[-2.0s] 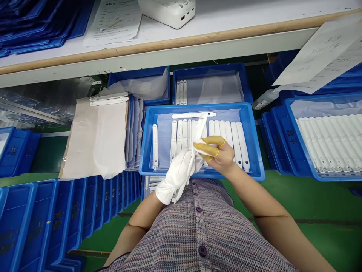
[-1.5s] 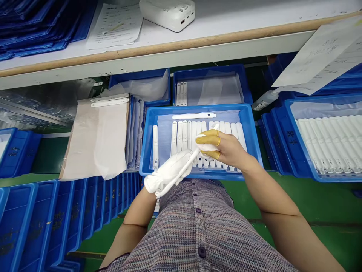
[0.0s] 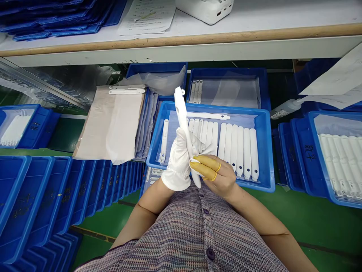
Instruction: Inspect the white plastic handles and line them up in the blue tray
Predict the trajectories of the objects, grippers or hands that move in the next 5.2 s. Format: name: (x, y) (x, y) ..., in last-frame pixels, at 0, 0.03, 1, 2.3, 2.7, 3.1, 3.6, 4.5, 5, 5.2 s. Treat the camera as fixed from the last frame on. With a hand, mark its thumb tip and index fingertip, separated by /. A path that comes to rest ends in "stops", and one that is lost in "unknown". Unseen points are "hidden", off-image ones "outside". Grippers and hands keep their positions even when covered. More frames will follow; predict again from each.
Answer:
white plastic handle: (185, 136) (185, 136) hidden (185, 137) (189, 139) (188, 138) (195, 146) (187, 141) (187, 143) (186, 141)
white wiping cloth: (196, 166) (196, 166) (198, 165) (203, 165) (202, 164) (201, 161) (206, 166) (212, 177) (206, 175) (218, 179)
right hand: (200, 171)/(191, 167) (200, 171)/(191, 167) (199, 167)/(192, 164) (204, 159)/(191, 156) (202, 161)/(191, 156) (200, 164)/(193, 159) (201, 163)/(193, 159) (216, 174)/(210, 165) (203, 171)/(193, 171) (223, 179)/(216, 177)

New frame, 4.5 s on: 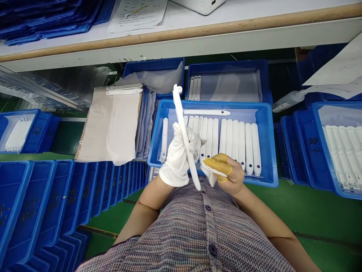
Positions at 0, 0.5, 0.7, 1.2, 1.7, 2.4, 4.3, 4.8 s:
white plastic handle: (184, 137) (185, 139) (183, 137) (181, 136) (179, 138) (180, 137) (198, 151) (198, 152)
white wiping cloth: (211, 172) (206, 171) (218, 176) (202, 178) (201, 179) (201, 176) (215, 163) (235, 154)
left hand: (173, 121)/(189, 144) (175, 124)/(190, 144) (170, 123)/(189, 142) (169, 130)/(189, 144) (171, 134)/(190, 146) (170, 133)/(189, 145) (190, 130)/(195, 150) (191, 130)/(197, 153)
right hand: (215, 169)/(208, 161) (202, 167)/(191, 166) (222, 175)/(214, 173) (195, 178)/(197, 182) (199, 175)/(195, 177) (200, 172)/(195, 180) (199, 155)/(205, 158) (226, 135)/(233, 133)

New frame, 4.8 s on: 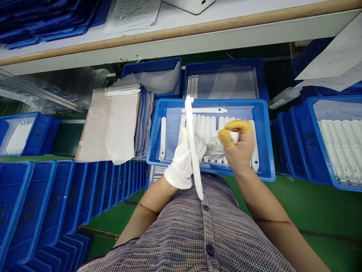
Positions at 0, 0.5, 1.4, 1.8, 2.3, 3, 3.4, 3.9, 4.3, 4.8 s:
white plastic handle: (193, 147) (190, 146) (162, 136) (159, 135) (145, 132) (155, 128) (168, 132) (169, 134) (159, 137) (155, 139)
white plastic handle: (163, 138) (163, 138) (163, 138) (164, 133) (161, 131) (158, 125) (174, 126) (169, 125) (164, 130) (143, 130)
white wiping cloth: (221, 144) (301, 128) (259, 144) stops
right hand: (219, 129)/(225, 127) (313, 113)/(324, 93) (180, 142)/(176, 139) (172, 138)/(174, 133) (176, 136)/(173, 131) (188, 142)/(181, 136) (194, 137)/(190, 135) (194, 151)/(190, 135) (191, 154)/(190, 140) (189, 156)/(187, 143)

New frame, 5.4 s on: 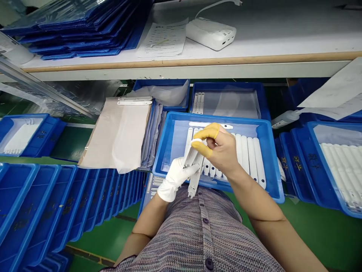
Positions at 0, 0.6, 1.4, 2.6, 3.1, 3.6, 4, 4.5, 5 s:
white plastic handle: (189, 160) (176, 153) hidden (171, 144) stops
white plastic handle: (197, 168) (182, 159) (173, 147) (177, 145) stops
white plastic handle: (188, 143) (188, 143) (188, 143) hidden (193, 148) (198, 149) (192, 156) (189, 153) (191, 151)
white plastic handle: (192, 144) (192, 144) (192, 144) (193, 150) (205, 147) (211, 150) (227, 154) (210, 155) (208, 154)
left hand: (200, 165)/(196, 171) (190, 156)/(186, 164) unknown
right hand: (195, 143)/(196, 137) (193, 132)/(190, 122) (176, 155)/(177, 144) (188, 127)/(187, 128) (200, 136)/(196, 130) (202, 145)/(197, 138) (226, 135)/(218, 140) (209, 144)/(202, 145) (209, 151)/(203, 147)

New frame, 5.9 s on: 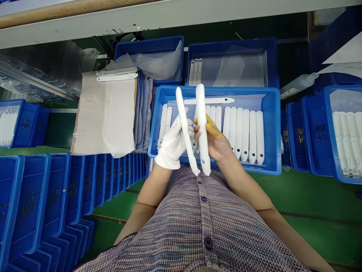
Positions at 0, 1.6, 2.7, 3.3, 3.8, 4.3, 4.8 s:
white plastic handle: (186, 132) hidden (181, 119) stops
white plastic handle: (203, 130) hidden (187, 114) stops
white plastic handle: (197, 124) (197, 124) (195, 127) (197, 130) (191, 134) (192, 135) (192, 129)
white plastic handle: hidden (202, 131) (226, 128) (218, 133) (210, 135) (210, 132) (212, 128)
right hand: (204, 125)/(203, 115) (199, 123)/(202, 114) (231, 117)/(222, 121) (223, 128)/(212, 119) (213, 134)/(207, 121) (214, 123)/(208, 123) (215, 138)/(212, 128)

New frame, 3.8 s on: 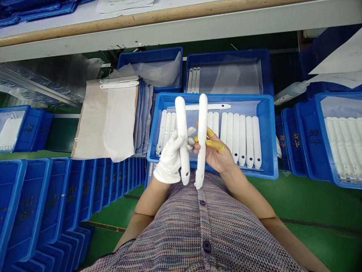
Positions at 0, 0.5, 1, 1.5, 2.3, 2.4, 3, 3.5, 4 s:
white plastic handle: (202, 141) (203, 137) (205, 134) (202, 137) (200, 138) (200, 138) (200, 137) (192, 140) (189, 141)
left hand: (183, 133)/(189, 130) (177, 127)/(190, 121) (180, 129)/(191, 123) (181, 127)/(190, 118) (185, 125)/(192, 121) (185, 125)/(193, 124) (188, 135)/(199, 135) (187, 128)/(183, 120) (198, 137)/(201, 130)
right hand: (205, 140)/(199, 127) (206, 129)/(201, 129) (207, 143)/(204, 134) (203, 140)/(203, 126) (201, 147)/(200, 129) (200, 149)/(199, 132) (200, 150)/(196, 138) (192, 142)/(193, 131) (209, 132)/(211, 125)

